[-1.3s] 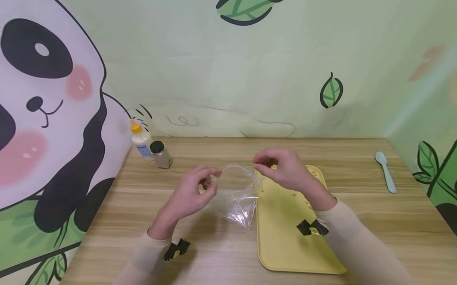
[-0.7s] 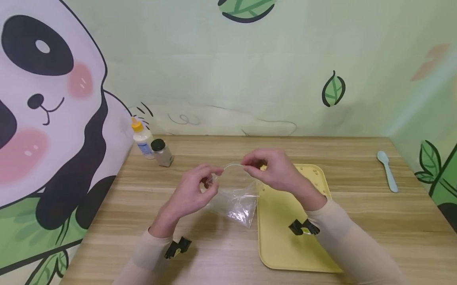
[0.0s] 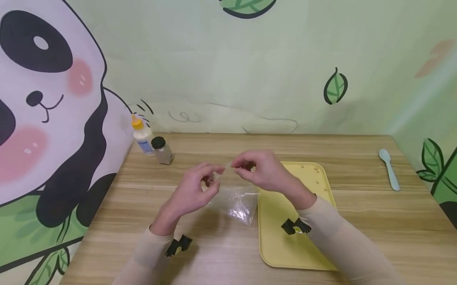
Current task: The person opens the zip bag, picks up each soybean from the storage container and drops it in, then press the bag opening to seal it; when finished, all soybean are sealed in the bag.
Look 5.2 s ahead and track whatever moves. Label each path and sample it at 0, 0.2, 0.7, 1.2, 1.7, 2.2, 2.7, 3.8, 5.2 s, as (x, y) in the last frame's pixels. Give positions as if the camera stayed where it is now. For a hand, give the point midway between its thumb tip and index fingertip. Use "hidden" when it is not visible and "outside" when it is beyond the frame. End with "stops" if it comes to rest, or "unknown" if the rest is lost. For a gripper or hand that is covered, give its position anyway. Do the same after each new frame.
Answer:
right hand: (231, 168) (228, 170) (227, 174) (229, 172) (236, 168) (248, 160) (258, 167) (258, 183) (258, 183)

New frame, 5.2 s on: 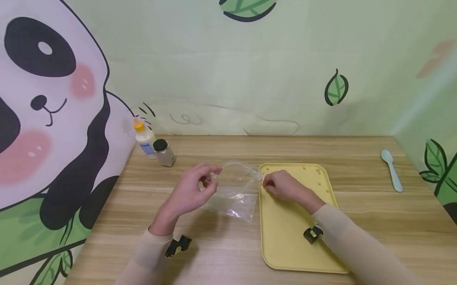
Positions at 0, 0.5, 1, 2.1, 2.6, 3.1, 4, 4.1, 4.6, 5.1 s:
small yellow soybean: (264, 186) (266, 179) (268, 170) (257, 162) (245, 164) (238, 167) hidden hidden hidden hidden
right hand: (260, 184) (262, 177) (263, 170) (253, 161) (241, 165) (235, 168) (237, 167) (239, 165) (249, 161) (255, 165)

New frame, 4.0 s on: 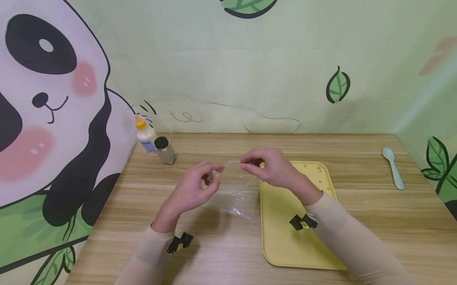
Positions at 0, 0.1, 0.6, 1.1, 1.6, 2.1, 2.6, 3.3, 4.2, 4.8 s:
right hand: (238, 164) (240, 163) (250, 159) (255, 163) (257, 169) (258, 175) (259, 177) (258, 179) (260, 180) (262, 179)

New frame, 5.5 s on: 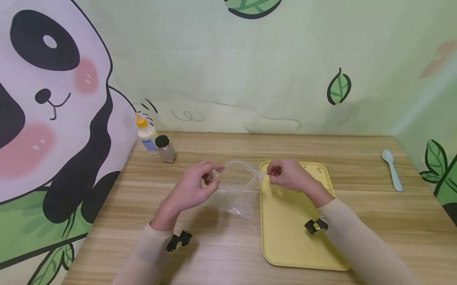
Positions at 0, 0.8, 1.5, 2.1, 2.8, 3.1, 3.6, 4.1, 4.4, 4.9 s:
small yellow soybean: (268, 174) (271, 167) (267, 161) (260, 160) (252, 163) (248, 164) (241, 168) hidden hidden hidden
right hand: (264, 174) (267, 169) (263, 163) (256, 161) (249, 164) (246, 165) (238, 169) (237, 171) (237, 171) (241, 169)

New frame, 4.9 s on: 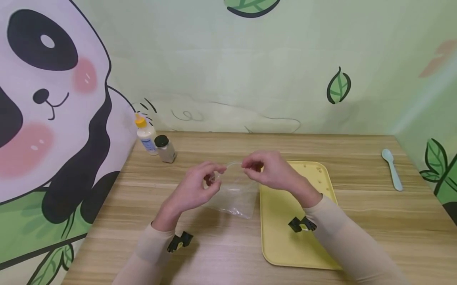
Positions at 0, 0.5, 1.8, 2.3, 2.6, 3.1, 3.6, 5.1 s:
right hand: (240, 169) (246, 163) (260, 162) (262, 163) (262, 164) (262, 164) (263, 166) (263, 161)

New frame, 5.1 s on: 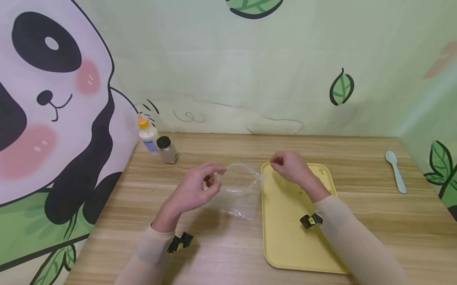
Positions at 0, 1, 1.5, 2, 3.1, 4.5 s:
small yellow soybean: (271, 163) (266, 160) (261, 161) (252, 167) (242, 173) hidden
right hand: (265, 162) (261, 160) (256, 162) (248, 168) (239, 173) (256, 167)

